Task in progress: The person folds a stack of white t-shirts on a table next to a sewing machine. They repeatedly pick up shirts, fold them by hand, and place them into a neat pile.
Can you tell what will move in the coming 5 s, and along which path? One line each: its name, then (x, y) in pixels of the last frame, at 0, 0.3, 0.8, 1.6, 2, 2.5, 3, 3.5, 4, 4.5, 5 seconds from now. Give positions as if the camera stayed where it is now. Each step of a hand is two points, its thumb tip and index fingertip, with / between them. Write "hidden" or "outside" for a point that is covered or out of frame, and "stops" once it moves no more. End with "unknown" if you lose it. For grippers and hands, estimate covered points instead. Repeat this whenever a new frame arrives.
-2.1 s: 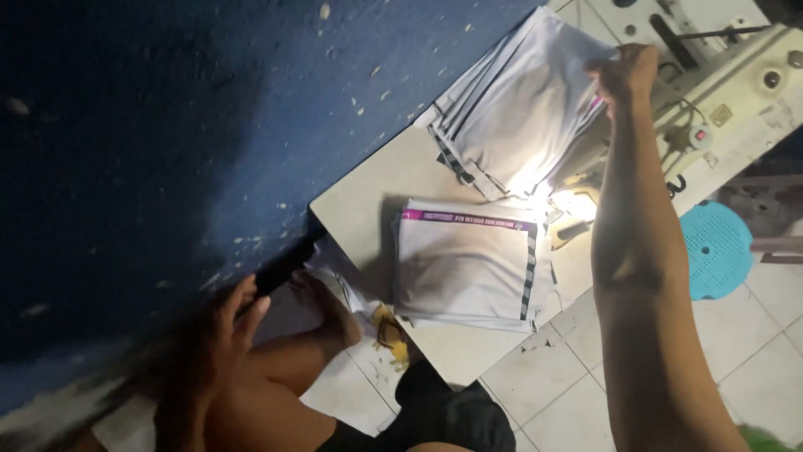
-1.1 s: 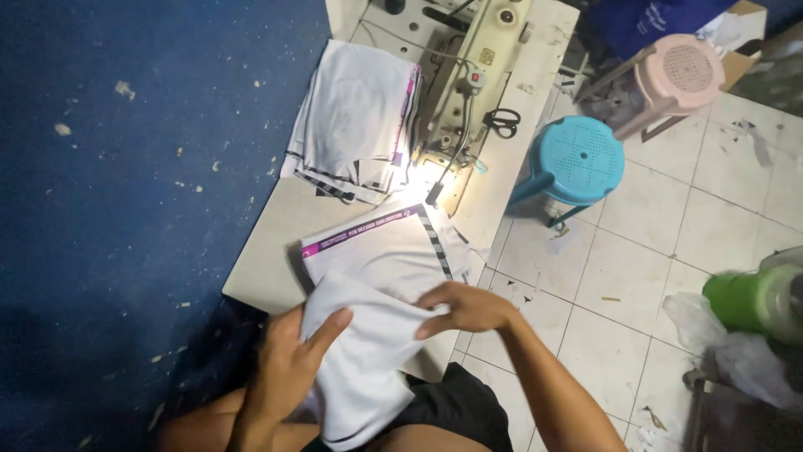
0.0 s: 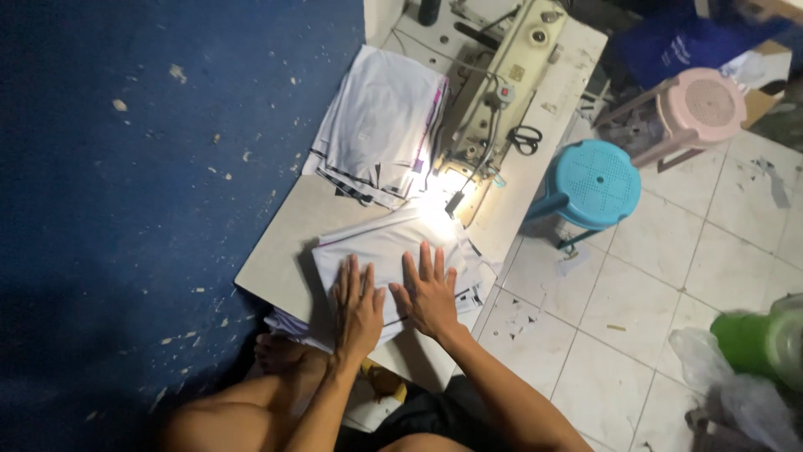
white shirt fabric piece: (383, 119) (383, 119) (375, 119) (351, 100) (365, 281) (449, 357) (390, 269) (379, 271) (381, 278) stops
white shirt fabric piece: hidden hidden hidden (398, 101) (398, 101) (398, 101) (398, 101) (398, 101) (398, 101) (388, 122) (387, 108)
left hand: (382, 291)/(370, 266) (391, 294)/(372, 260) (390, 287)/(366, 254) (386, 276)/(370, 248) (335, 277)/(346, 277) (410, 362)/(413, 375) (340, 284)/(316, 281) (347, 294)/(319, 301) (399, 267)/(382, 238) (394, 261)/(375, 230) (394, 264)/(376, 233)
right hand: (392, 285)/(406, 254) (378, 196)/(392, 172) (395, 73)/(397, 53) (371, 88)/(377, 119) (360, 321)/(347, 301) (486, 347)/(487, 328) (411, 258)/(418, 234) (409, 263)/(440, 260) (359, 124)/(366, 118) (412, 78)/(410, 65) (397, 57)/(412, 52)

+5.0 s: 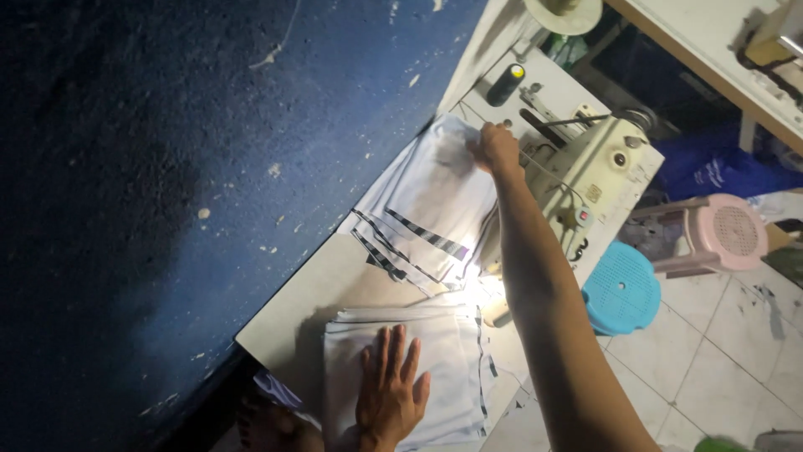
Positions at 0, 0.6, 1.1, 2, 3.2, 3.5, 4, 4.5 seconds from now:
white shirt fabric piece: (445, 188) (398, 352) outside (428, 441) (416, 384) stops
white shirt fabric piece: hidden (447, 227) (447, 227) (447, 227) (423, 206) (422, 209) (405, 222) outside
left hand: (429, 377)/(418, 339) (375, 372)/(370, 339) outside (361, 432)/(341, 418) (407, 386)/(394, 350) (406, 382)/(392, 347) (400, 383)/(384, 348) (384, 450)/(390, 445)
right hand: (468, 141)/(484, 138) (395, 380)/(390, 384) outside (500, 391)/(511, 362) (439, 149)/(449, 138) (443, 134)/(461, 139) (424, 208)/(435, 200) outside

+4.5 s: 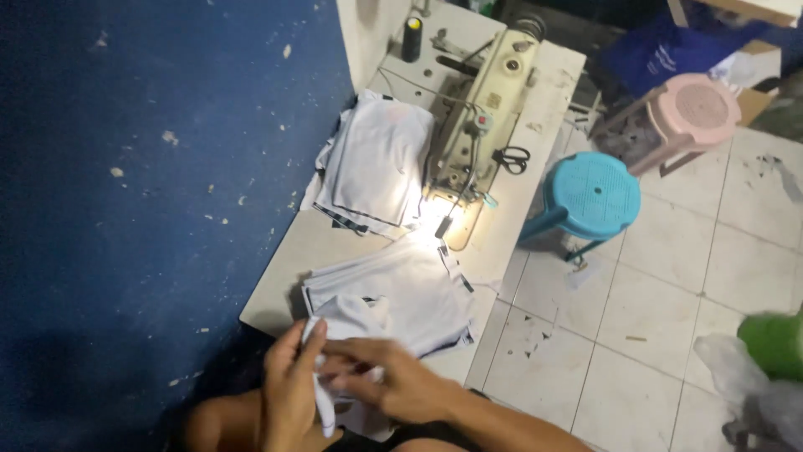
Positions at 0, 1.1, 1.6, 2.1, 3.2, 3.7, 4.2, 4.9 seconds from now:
white shirt fabric piece: (336, 358) (383, 330) (376, 316) (375, 296) (375, 296) (375, 296) (375, 296) hidden
white shirt fabric piece with gray panel: (379, 157) (379, 157) (379, 157) (379, 157) (366, 173) (331, 272) (379, 379) (390, 315)
left hand: (324, 326)/(334, 326) (313, 331)/(302, 319) (376, 334)/(361, 305) (363, 308)/(345, 284) (359, 301)/(339, 276) (313, 301)/(312, 287) (354, 421)/(393, 402) (332, 331)/(318, 314)
right hand: (346, 371)/(323, 348) (443, 262)/(442, 236) (419, 262)/(420, 259) (380, 259)/(381, 241) (367, 125)/(374, 118) (341, 309)/(329, 294) (401, 406)/(373, 362) (437, 268)/(442, 238)

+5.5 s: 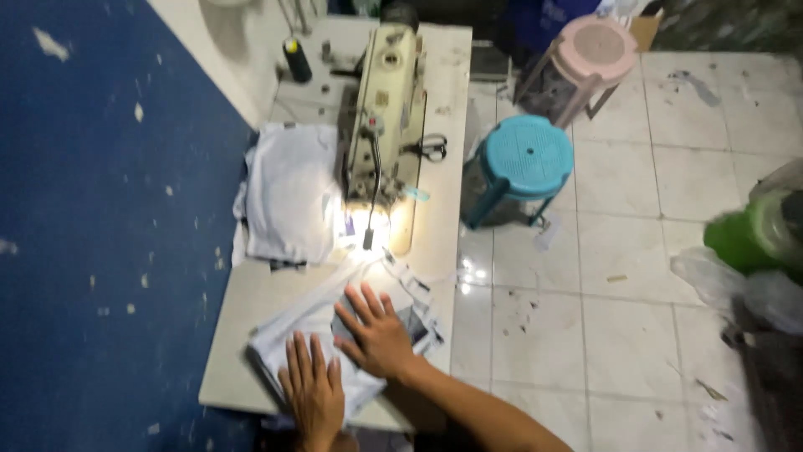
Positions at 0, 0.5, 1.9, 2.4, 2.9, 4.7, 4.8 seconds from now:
white shirt fabric piece with gray panel: (345, 345) (345, 345) (332, 339) (311, 313) (270, 302) stops
white shirt fabric piece: (295, 195) (295, 195) (295, 195) (295, 195) (295, 195) (335, 382) (377, 415)
left hand: (336, 360)/(315, 336) (335, 357)/(315, 334) (286, 371)/(280, 377) (299, 349)/(280, 343) (327, 333)/(314, 313) outside/(329, 436) outside/(383, 448)
right hand: (336, 340)/(336, 304) (336, 339)/(333, 302) (334, 337)/(332, 302) (330, 318)/(317, 309) unknown

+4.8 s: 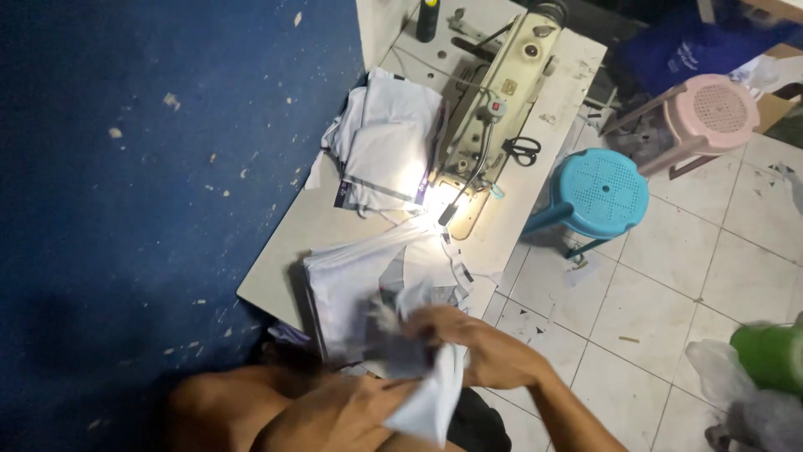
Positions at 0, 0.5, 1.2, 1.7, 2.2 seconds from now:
white shirt fabric piece: (420, 370) (383, 327) (387, 293) stops
left hand: (394, 419)/(429, 400) (327, 309)/(334, 309) (376, 298)/(368, 271) (370, 280)/(362, 256) (361, 269)/(349, 245)
right hand: (437, 385)/(417, 354) (437, 282)/(444, 243) (388, 280)/(397, 248) (367, 139)/(369, 119) (402, 90)/(405, 78)

